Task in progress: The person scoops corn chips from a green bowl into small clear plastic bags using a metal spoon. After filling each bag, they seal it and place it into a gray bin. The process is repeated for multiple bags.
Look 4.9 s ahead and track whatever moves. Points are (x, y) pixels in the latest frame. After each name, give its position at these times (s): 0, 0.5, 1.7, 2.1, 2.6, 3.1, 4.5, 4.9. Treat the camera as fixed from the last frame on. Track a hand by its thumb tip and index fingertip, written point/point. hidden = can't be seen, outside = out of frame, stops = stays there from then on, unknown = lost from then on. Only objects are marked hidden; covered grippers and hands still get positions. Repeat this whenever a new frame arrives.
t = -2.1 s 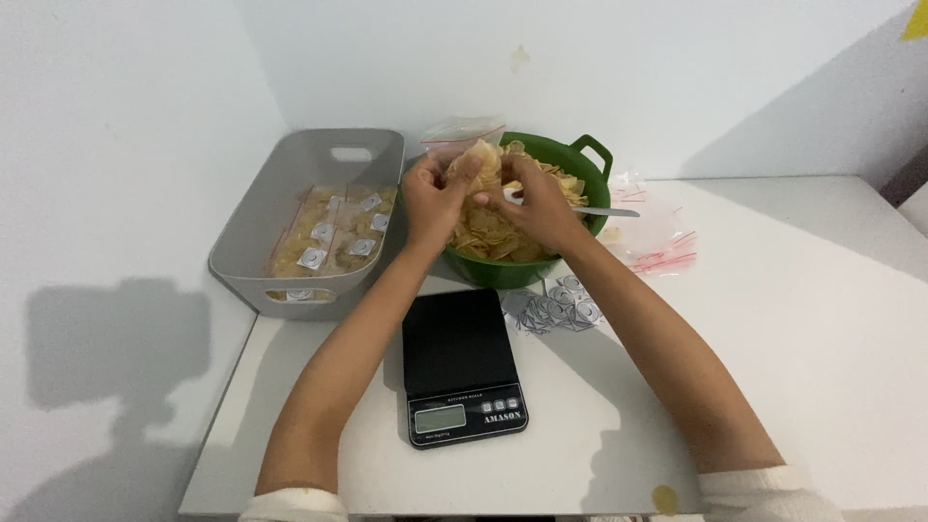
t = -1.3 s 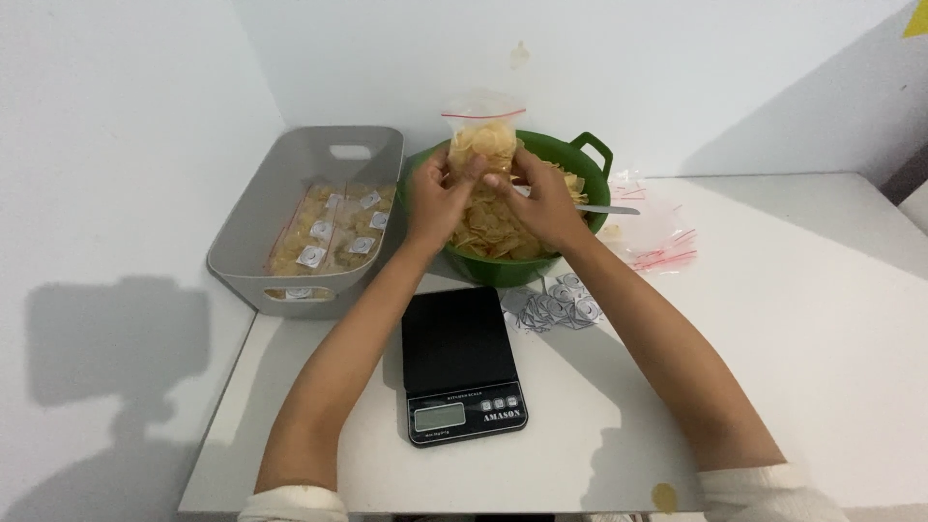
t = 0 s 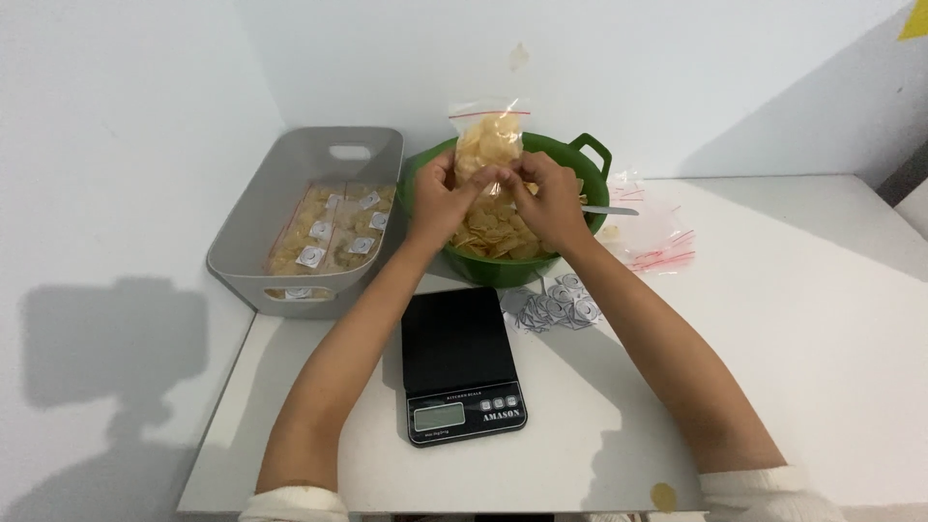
clear zip bag of corn chips: (489, 146) (481, 144) (482, 167) (492, 155) (481, 157) (481, 167) (440, 144) (433, 164)
metal spoon: (583, 207) (583, 207) (583, 207) (583, 207) (583, 207) (583, 207) (583, 207) (562, 193)
left hand: (503, 165)/(489, 159) (480, 158)/(463, 133) (486, 156)/(475, 167) (501, 160)/(492, 160) (479, 142)/(484, 170) (480, 158)/(478, 179) (477, 150)/(442, 114) (471, 149)/(418, 118)
right hand: (498, 164)/(509, 181) (489, 177)/(501, 184) (472, 196)/(491, 190) (489, 167)/(514, 189) (488, 178)/(513, 198) (497, 160)/(504, 143) (571, 181)/(594, 167) (589, 192)/(604, 181)

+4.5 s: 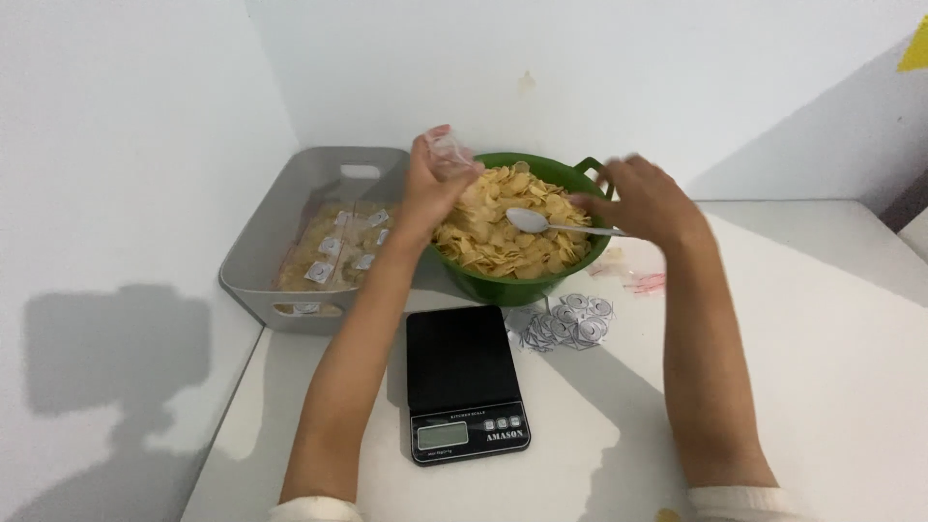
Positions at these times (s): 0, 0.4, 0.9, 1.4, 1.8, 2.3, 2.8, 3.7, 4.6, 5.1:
clear zip bag of corn chips: (450, 162) (442, 181) (440, 177) (442, 176) (442, 179) (444, 172) (445, 176) (457, 178) stops
metal spoon: (571, 228) (568, 212) (560, 191) (567, 172) (563, 187) (558, 172) (565, 181) (560, 138) (563, 200) (581, 161)
left hand: (486, 169)/(452, 134) (479, 168)/(429, 137) (479, 176)/(429, 139) (474, 180)/(437, 142) (470, 181)/(439, 142) (484, 178)/(438, 144) (488, 178)/(444, 148) (484, 188)/(456, 155) stops
right hand: (576, 201)/(599, 187) (594, 211)/(608, 201) (568, 162)/(558, 184) (598, 138)/(580, 161) (578, 159)/(566, 178) (598, 153)/(575, 162) (586, 161)/(564, 172) (604, 105)/(572, 132) (581, 173)/(563, 190) (618, 140)/(591, 149)

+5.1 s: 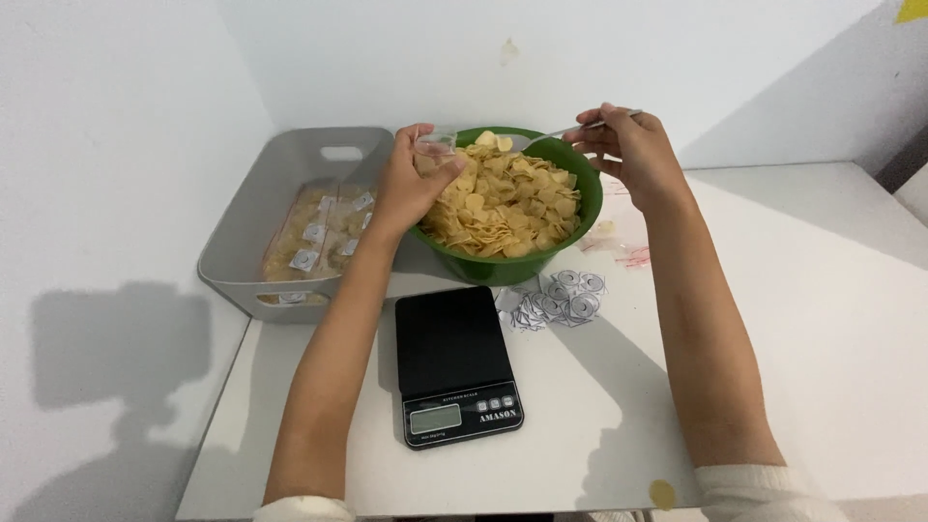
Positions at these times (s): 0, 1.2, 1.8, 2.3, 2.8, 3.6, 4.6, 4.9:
metal spoon: (560, 132) (569, 162) (560, 143) (493, 112) (540, 95) (557, 144) (545, 108) (561, 161)
right hand: (603, 109)/(575, 120) (600, 133)/(579, 150) (595, 119)/(573, 133) (585, 89)/(571, 86) (585, 83)/(559, 92) (590, 118)/(567, 135) (573, 90)/(556, 101) (584, 130)/(571, 149)

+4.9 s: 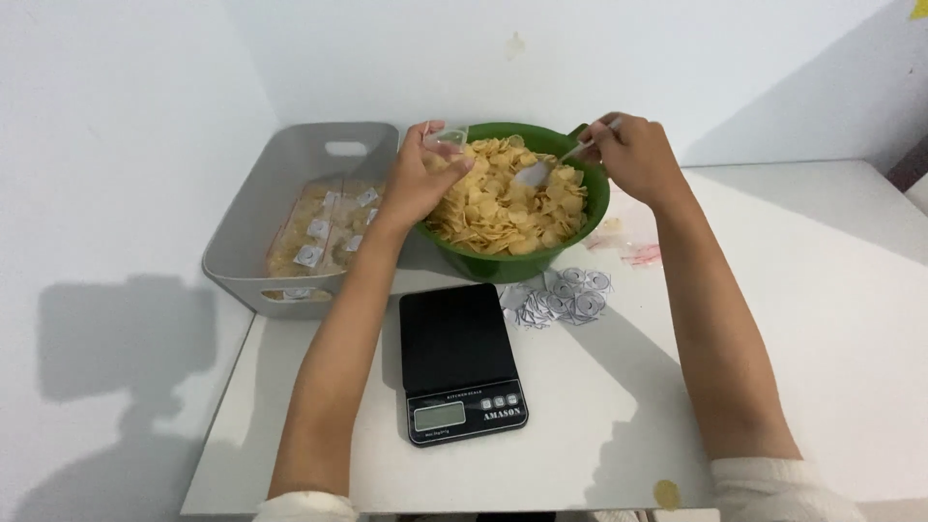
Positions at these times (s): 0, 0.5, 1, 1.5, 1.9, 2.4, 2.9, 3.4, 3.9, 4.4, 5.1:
clear zip bag of corn chips: (444, 151) (441, 153) (445, 152) (447, 154) (442, 148) (441, 152) (442, 150) (441, 151) (439, 147) (447, 132) (475, 145)
metal spoon: (567, 155) (564, 146) (553, 101) (517, 114) (570, 149) (566, 151) (568, 128) (526, 109) (547, 146) (575, 183) (575, 183)
left hand: (472, 163)/(442, 127) (469, 161)/(441, 128) (474, 161)/(444, 125) (472, 161)/(442, 124) (468, 159)/(443, 124) (474, 163)/(442, 127) (469, 159)/(441, 125) (470, 160)/(442, 125) (463, 152)/(439, 121) (476, 122)/(434, 99) (504, 163)/(460, 137)
right hand: (591, 124)/(578, 143) (607, 115)/(581, 131) (608, 71)/(583, 90) (552, 97)/(536, 106) (602, 105)/(583, 130) (592, 127)/(566, 140) (613, 102)/(591, 116) (568, 88)/(553, 103) (582, 112)/(568, 123) (484, 191)/(494, 144) (479, 184)/(496, 130)

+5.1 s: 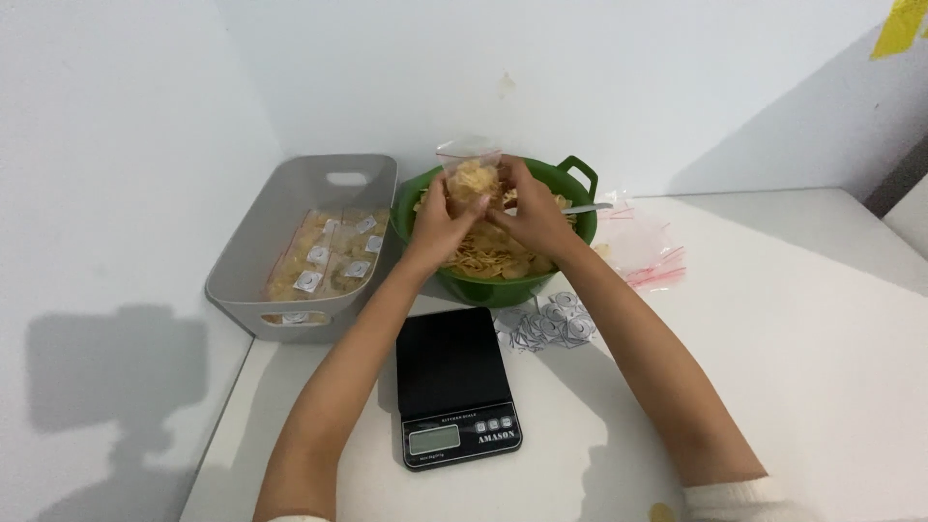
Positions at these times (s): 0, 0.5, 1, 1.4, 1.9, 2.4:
clear zip bag of corn chips: (471, 177) (474, 183) (475, 172) (476, 182) (472, 195) (479, 202)
left hand: (498, 193)/(457, 169) (499, 191)/(456, 180) (483, 182)/(466, 171) (477, 185)/(467, 172) (481, 187)/(470, 191) (458, 172)/(449, 158)
right hand: (476, 213)/(491, 163) (474, 223)/(490, 207) (475, 203)/(484, 191) (474, 202)/(489, 197) (471, 208)/(480, 202) (478, 231)/(484, 213)

